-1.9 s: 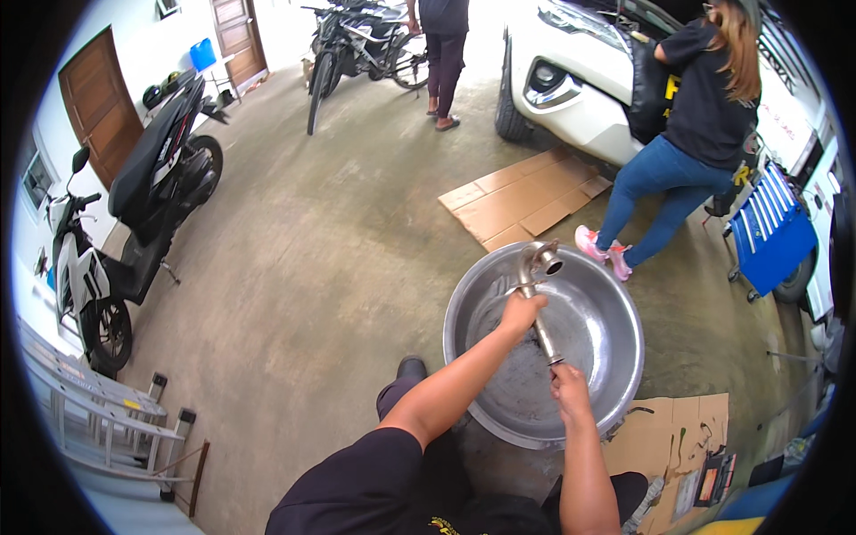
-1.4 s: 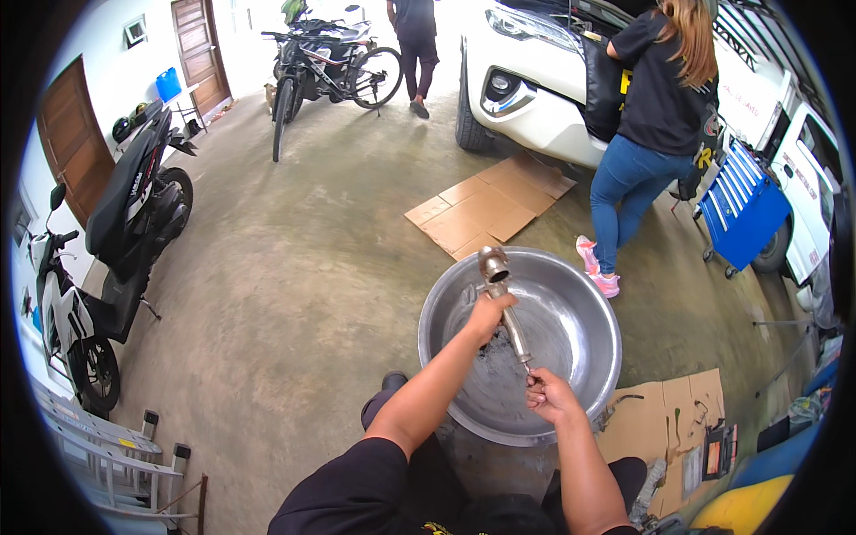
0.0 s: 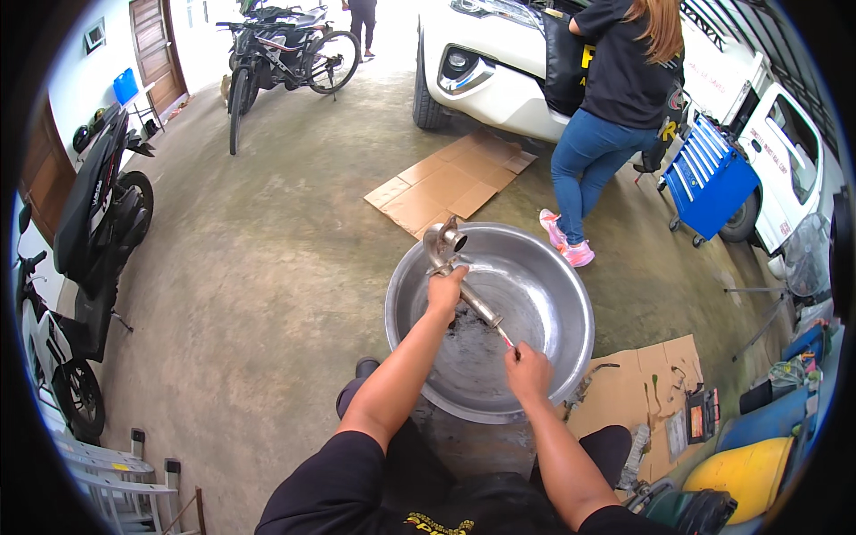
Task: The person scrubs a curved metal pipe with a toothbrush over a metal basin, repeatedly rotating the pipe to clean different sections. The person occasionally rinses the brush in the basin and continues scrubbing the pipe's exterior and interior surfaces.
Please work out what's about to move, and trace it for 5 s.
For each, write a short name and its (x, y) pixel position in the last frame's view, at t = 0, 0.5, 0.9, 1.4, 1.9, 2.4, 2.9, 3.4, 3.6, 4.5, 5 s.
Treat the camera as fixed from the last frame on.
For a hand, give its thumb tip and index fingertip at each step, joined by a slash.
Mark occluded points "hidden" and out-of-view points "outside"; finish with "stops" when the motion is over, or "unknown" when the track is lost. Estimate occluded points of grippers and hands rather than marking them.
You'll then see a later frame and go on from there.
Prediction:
curved metal pipe: (451, 272) (453, 273) (457, 273) (465, 274) (470, 274) (469, 275) (464, 271) (468, 277) (453, 264) (495, 279) (472, 256)
red and white toothbrush: (508, 341) (508, 339) (512, 337) (515, 339) (515, 348) (517, 353) (515, 351) (514, 349) (512, 358) (514, 332) (516, 330)
left hand: (466, 267)/(461, 275) (472, 271)/(468, 275) (476, 270)/(472, 275) (485, 273)/(476, 276) (489, 275)/(479, 280) (484, 272)/(474, 276) (477, 267)/(467, 269) (481, 272)/(467, 269) (468, 263)/(450, 262) (486, 297)/(478, 277) (472, 274)/(457, 256)
right hand: (514, 351)/(518, 359) (508, 342)/(515, 350) (509, 340)/(516, 349) (513, 342)/(520, 350) (515, 352)/(521, 360) (520, 363)/(526, 373) (520, 363)/(526, 372) (519, 358)/(525, 366) (527, 377)/(532, 385) (519, 353)/(516, 364) (524, 345)/(520, 358)

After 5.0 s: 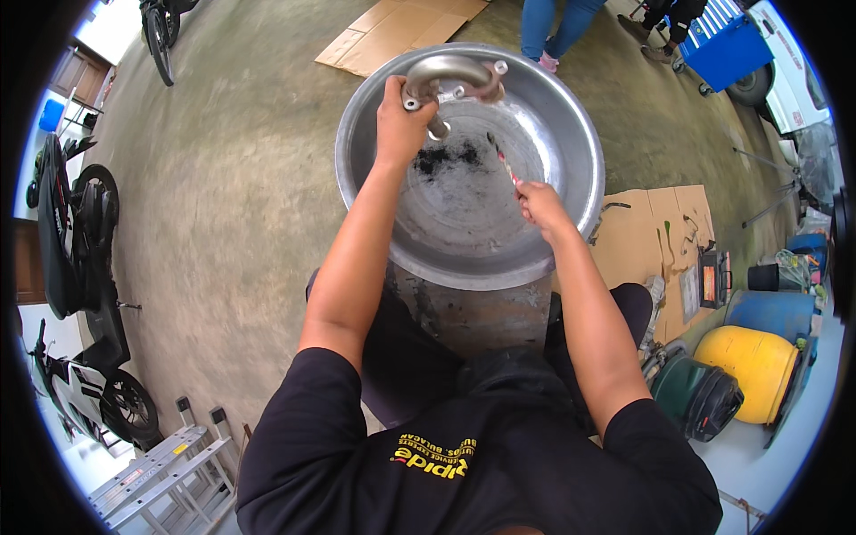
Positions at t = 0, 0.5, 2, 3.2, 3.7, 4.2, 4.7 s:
curved metal pipe: (431, 83) (418, 91) (406, 90) (400, 87) (386, 91) (400, 94) (399, 98)
red and white toothbrush: (507, 166) (504, 179) (551, 175) (497, 189) (494, 190) (488, 183) (481, 184)
left hand: (436, 104)/(412, 87) (430, 103)/(410, 94) (404, 80)/(416, 82) (405, 77)/(410, 80) (397, 75)/(395, 78) (410, 80)/(403, 79) (405, 77)/(398, 78)
right hand: (519, 184)/(517, 200) (518, 190)/(518, 203) (580, 218)/(574, 238) (522, 202)/(526, 230) (513, 196)/(527, 224) (505, 184)/(520, 212) (501, 189)/(517, 214)

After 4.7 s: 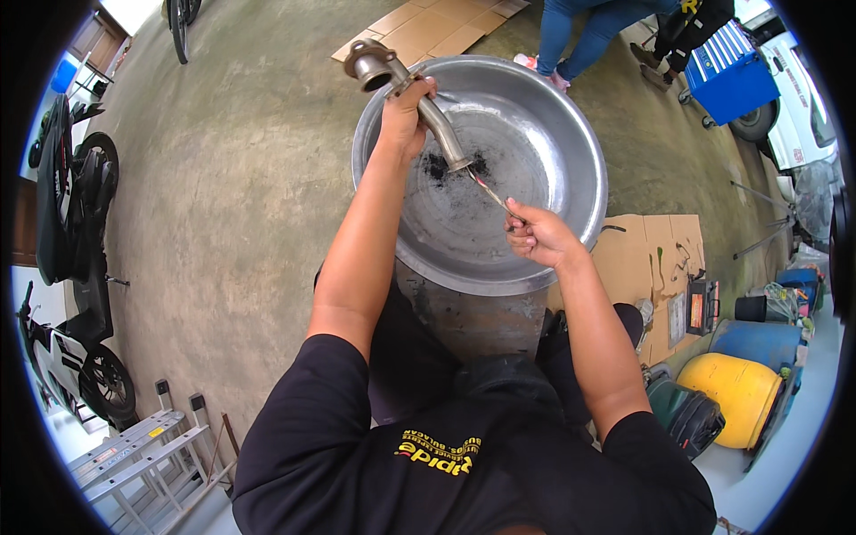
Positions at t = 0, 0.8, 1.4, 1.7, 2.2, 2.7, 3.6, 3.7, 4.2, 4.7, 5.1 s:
curved metal pipe: (421, 102) (437, 98) (455, 97) (453, 96) (447, 93) (439, 91) (463, 118) (460, 114) (458, 110) (466, 112) (457, 106)
red and white toothbrush: (491, 194) (483, 201) (512, 197) (507, 193) (496, 194) (496, 202) (502, 203) (500, 205) (501, 196) (501, 199) (495, 197)
left hand: (431, 82)/(423, 82) (462, 89)/(449, 91) (472, 85)/(463, 84) (474, 89)/(466, 89) (465, 84)/(459, 86) (460, 81)/(454, 84) (484, 99)/(477, 108) (480, 98)/(474, 107) (474, 93)/(467, 103) (481, 100)/(474, 102) (474, 97)/(467, 99)
right hand: (510, 200)/(523, 225) (488, 203)/(491, 230) (521, 203)/(524, 230) (519, 194)/(516, 220) (504, 195)/(501, 219) (507, 209)/(504, 234) (512, 213)/(514, 233) (511, 210)/(510, 233) (511, 204)/(511, 225) (506, 199)/(507, 222) (502, 199)/(506, 223)

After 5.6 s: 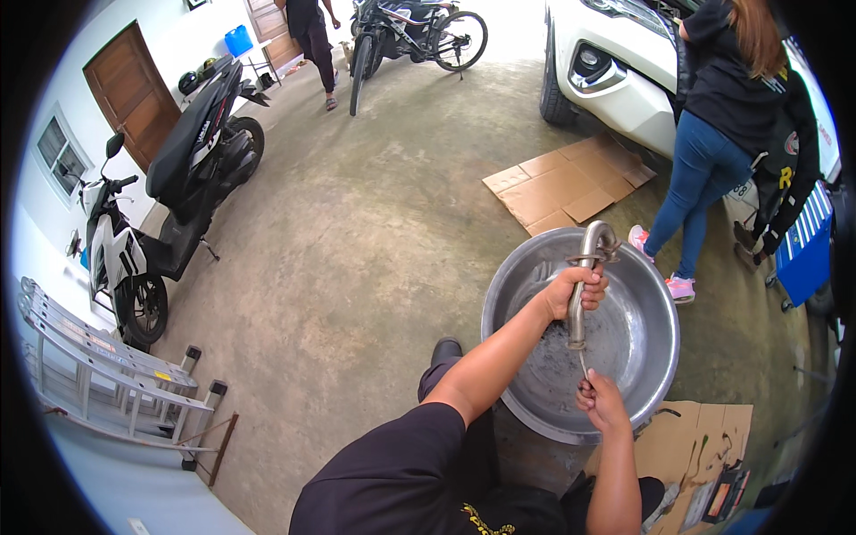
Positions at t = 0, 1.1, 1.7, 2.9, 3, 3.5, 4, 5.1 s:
curved metal pipe: (582, 276) (578, 296) (581, 294) (587, 303) (585, 303) (573, 280) stops
red and white toothbrush: (584, 366) (591, 365) (604, 357) (602, 364) (604, 364) (581, 363) (582, 364) (590, 364)
left hand: (596, 277)/(592, 277) (592, 287)/(585, 290) (593, 277)/(586, 285) (598, 283)/(593, 293) (594, 281)/(592, 289) (587, 271)/(579, 277) (591, 263)/(582, 272) (585, 259)/(579, 271)
right hand: (592, 371)/(591, 389) (597, 372)/(593, 388) (606, 364)/(607, 377) (604, 366)/(600, 386) (605, 365)/(603, 382) (587, 373)/(585, 397) (590, 373)/(586, 395) (596, 369)/(598, 388)

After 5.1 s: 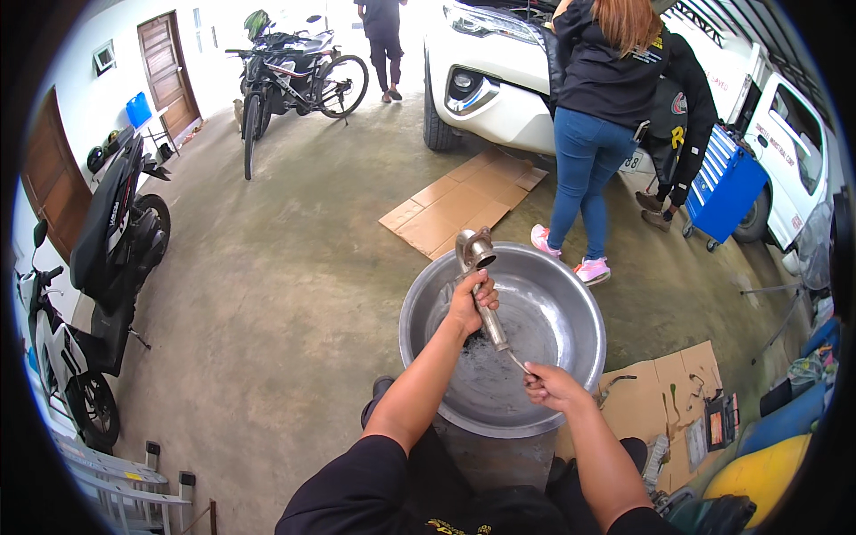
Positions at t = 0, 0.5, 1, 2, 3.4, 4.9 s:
curved metal pipe: (480, 292) (480, 285) (483, 295) (497, 305) (495, 307) (496, 295)
red and white toothbrush: (519, 362) (517, 358) (521, 362) (525, 374) (513, 385) (537, 366)
left hand: (483, 271)/(480, 284) (490, 273)/(488, 280) (487, 269)/(485, 282) (508, 279)/(500, 291) (500, 288)/(497, 291) (518, 315)/(510, 306)
right hand: (526, 365)/(535, 381) (521, 361)/(525, 377) (529, 371)/(532, 388) (529, 371)/(529, 391) (514, 374)/(515, 395) (552, 375)/(556, 391)

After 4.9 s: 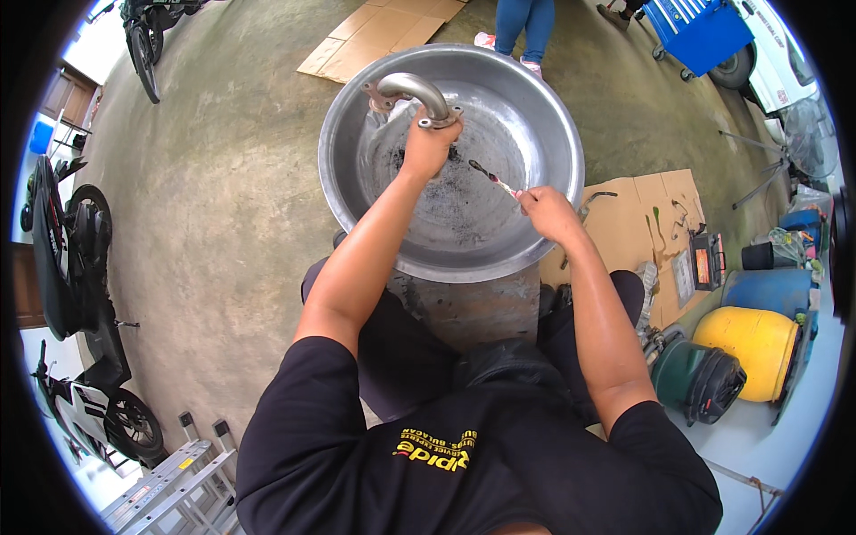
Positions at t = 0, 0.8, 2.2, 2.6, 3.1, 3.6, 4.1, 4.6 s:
curved metal pipe: (431, 104) (429, 106) (429, 96) (420, 101) (415, 91) (427, 95) (455, 98) (444, 114)
red and white toothbrush: (502, 185) (486, 184) (510, 155) (497, 163) (463, 187) (512, 156) (525, 155) (534, 166)
left hand: (464, 124)/(452, 115) (457, 103)/(455, 112) (462, 105)/(455, 107) (451, 110)/(445, 106) (448, 103)/(443, 101) (459, 109)/(449, 102) (456, 131)/(439, 113) (452, 132)/(436, 118)
right hand: (521, 195)/(530, 213) (498, 192)/(508, 213) (504, 173)/(502, 193) (505, 179)/(506, 199) (482, 186)/(485, 208) (518, 174)/(514, 194) (533, 177)/(525, 198) (546, 193)/(541, 215)

